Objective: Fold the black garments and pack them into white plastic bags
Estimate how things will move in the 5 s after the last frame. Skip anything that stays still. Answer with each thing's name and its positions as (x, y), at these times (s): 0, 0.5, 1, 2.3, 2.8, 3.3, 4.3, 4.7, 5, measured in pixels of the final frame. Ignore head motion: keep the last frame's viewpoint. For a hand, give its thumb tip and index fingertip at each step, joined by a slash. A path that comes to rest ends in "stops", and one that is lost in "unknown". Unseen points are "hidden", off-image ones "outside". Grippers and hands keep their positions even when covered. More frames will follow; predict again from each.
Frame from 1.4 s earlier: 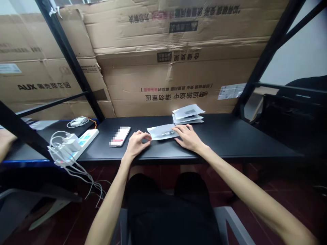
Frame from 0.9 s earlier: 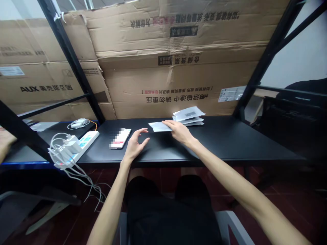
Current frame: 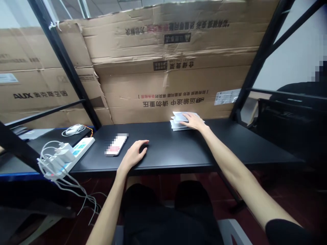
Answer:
white plastic bag: (178, 121) (186, 116) stops

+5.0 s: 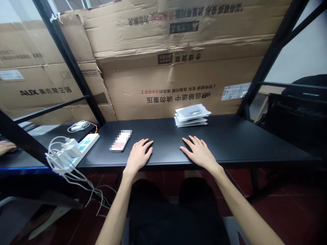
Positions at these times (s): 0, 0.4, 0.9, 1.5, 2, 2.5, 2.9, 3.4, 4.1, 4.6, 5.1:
white plastic bag: (193, 112) (193, 112) (193, 112) (193, 112) (193, 112) (193, 112) (192, 111) (188, 113) (171, 137) (171, 140) (166, 141)

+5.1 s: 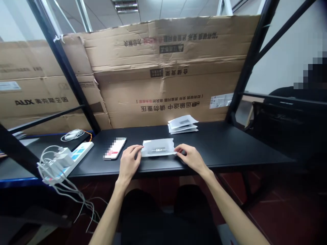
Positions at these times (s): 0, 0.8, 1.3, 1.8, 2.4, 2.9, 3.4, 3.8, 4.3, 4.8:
white plastic bag: (158, 148) (151, 149) (157, 147) (160, 148) (160, 150) (160, 152) (160, 151) (159, 152) stops
left hand: (140, 151)/(145, 148) (160, 157)/(160, 157) (140, 152)/(142, 152) (150, 155)/(153, 156) (151, 154)/(155, 156) (152, 156)/(155, 157) (147, 154)/(150, 158) (147, 153)/(152, 149) (155, 160)/(158, 149) (151, 158)/(156, 152)
right hand: (177, 153)/(175, 153) (166, 157)/(167, 162) (173, 151)/(175, 155) (172, 157)/(175, 158) (171, 160)/(174, 162) (171, 158)/(173, 160) (170, 157)/(173, 159) (169, 159)/(171, 160) (162, 164)/(165, 166) (167, 155)/(163, 151)

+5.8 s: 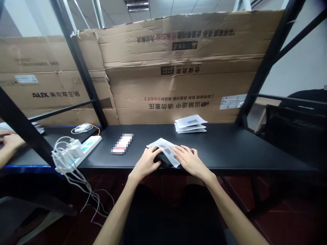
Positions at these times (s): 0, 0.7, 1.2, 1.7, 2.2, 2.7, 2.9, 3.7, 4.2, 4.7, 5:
white plastic bag: (166, 151) (191, 148) (205, 145) stops
black garment: (162, 159) (158, 150) (158, 148) (157, 149) (160, 146) (168, 145) (167, 146) (160, 144) (165, 144) (165, 148) (164, 151)
left hand: (158, 160)/(167, 149) (153, 155)/(157, 144) (161, 155)/(161, 145) (159, 152)/(160, 146) (153, 144)/(152, 144) (154, 150)/(152, 140) (164, 155)/(166, 149) (144, 146)/(144, 145) (144, 141)/(145, 136) (137, 147)/(141, 147) (131, 158)/(138, 160)
right hand: (175, 154)/(171, 147) (194, 150)/(197, 149) (193, 149)/(195, 145) (189, 146)/(189, 142) (168, 158)/(165, 153) (183, 147)/(182, 149) (176, 151)/(174, 146) (174, 154)/(173, 148) (186, 140)/(184, 138) (196, 149)/(189, 148) (196, 166)/(193, 164)

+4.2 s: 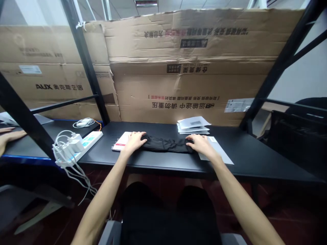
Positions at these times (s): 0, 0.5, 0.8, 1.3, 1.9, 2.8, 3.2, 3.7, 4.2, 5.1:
white plastic bag: (194, 122) (194, 122) (194, 122) (194, 122) (194, 122) (194, 122) (194, 122) (192, 122) (190, 123) (168, 138)
black garment: (166, 144) (169, 149) (167, 153) (170, 154) (171, 153) (169, 150) (169, 154) stops
left hand: (145, 139)/(146, 134) (138, 145)/(142, 145) (131, 156)/(138, 158) (155, 147)/(159, 144) (154, 144)/(157, 143) (163, 144)/(161, 137) (162, 144)/(159, 138) (164, 141)/(163, 137) (166, 141)/(166, 137) (172, 145)/(174, 145)
right hand: (188, 141)/(186, 139) (198, 151)/(191, 149) (197, 168)/(194, 166) (191, 145)/(189, 145) (190, 143)/(190, 145) (174, 145)/(176, 138) (173, 144)/(174, 139) (199, 121)/(205, 120) (197, 123)/(199, 124) (179, 141)/(181, 143)

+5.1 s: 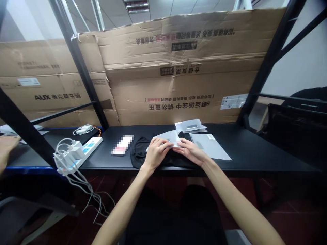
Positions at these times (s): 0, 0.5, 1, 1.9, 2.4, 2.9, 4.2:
white plastic bag: (166, 140) (165, 144) (165, 146) (168, 146) (170, 147) (173, 148) (206, 141)
black garment: hidden hidden hidden hidden (169, 153) (168, 153) (162, 147)
left hand: (171, 146)/(173, 146) (179, 154)/(179, 154) (173, 154)/(173, 155) (147, 148)/(147, 148) (161, 154)/(165, 152) (159, 149)/(166, 149) (150, 149)/(160, 143)
right hand: (177, 142)/(179, 143) (178, 151)/(181, 151) (178, 153)/(180, 150) (185, 149)/(189, 147) (182, 150)/(186, 149) (180, 151)/(183, 151) (211, 136)/(209, 138)

